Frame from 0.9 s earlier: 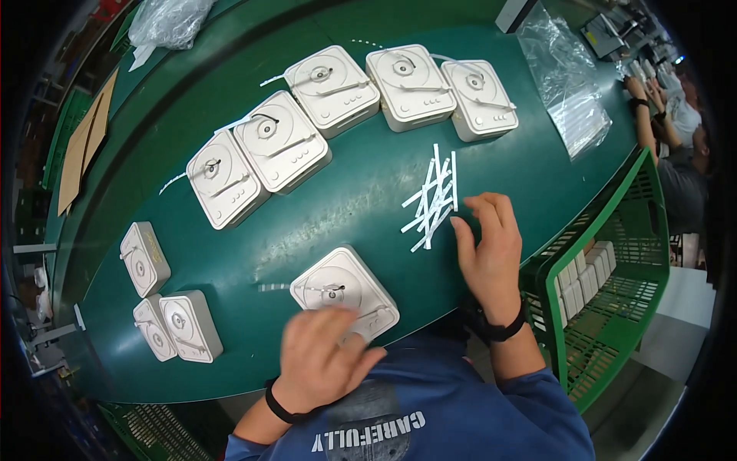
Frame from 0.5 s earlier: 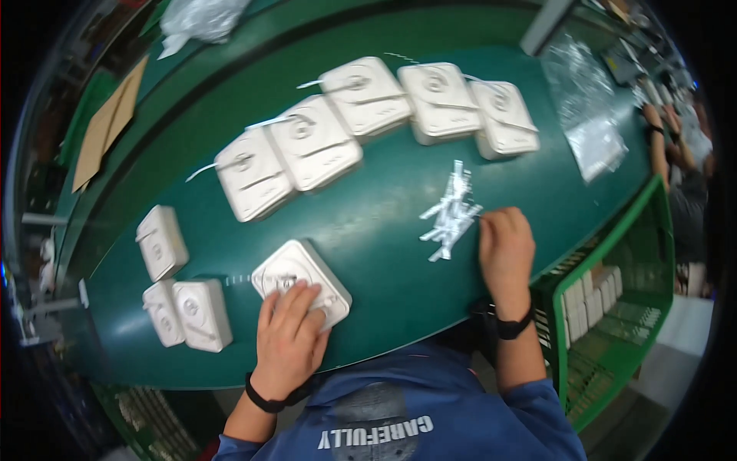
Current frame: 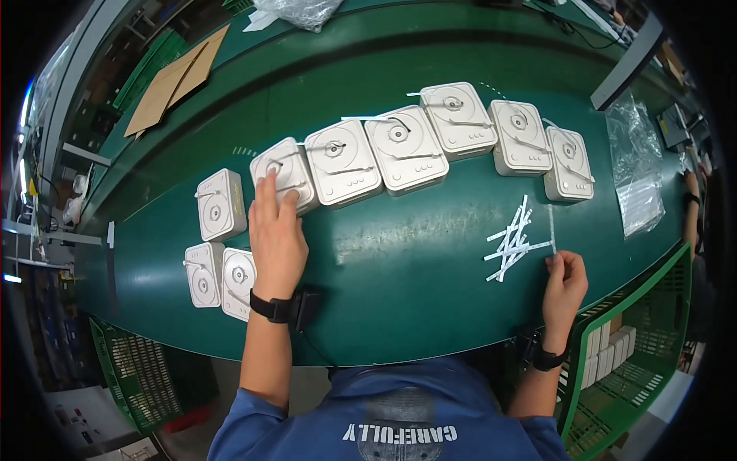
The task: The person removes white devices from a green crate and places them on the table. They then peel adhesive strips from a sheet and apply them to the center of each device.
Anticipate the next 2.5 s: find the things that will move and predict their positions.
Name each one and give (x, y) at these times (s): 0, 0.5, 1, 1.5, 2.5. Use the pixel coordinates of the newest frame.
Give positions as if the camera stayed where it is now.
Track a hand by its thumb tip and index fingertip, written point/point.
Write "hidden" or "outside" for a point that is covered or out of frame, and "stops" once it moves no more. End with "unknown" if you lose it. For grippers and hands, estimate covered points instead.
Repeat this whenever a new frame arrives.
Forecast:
white turntable-style device: (240, 284) (283, 276) (415, 276) (415, 276) (431, 291)
thin white adhesive strip: (552, 230) (534, 230) (415, 316) hidden hidden
left hand: (292, 226)/(284, 198) (306, 301)/(268, 267) (398, 310)/(393, 288) (377, 296)/(373, 287) (414, 294)/(407, 287)
right hand: (558, 257)/(556, 258) (542, 261)/(534, 262) (437, 329)/(441, 325) (435, 285)/(438, 274) (442, 286)/(443, 276)

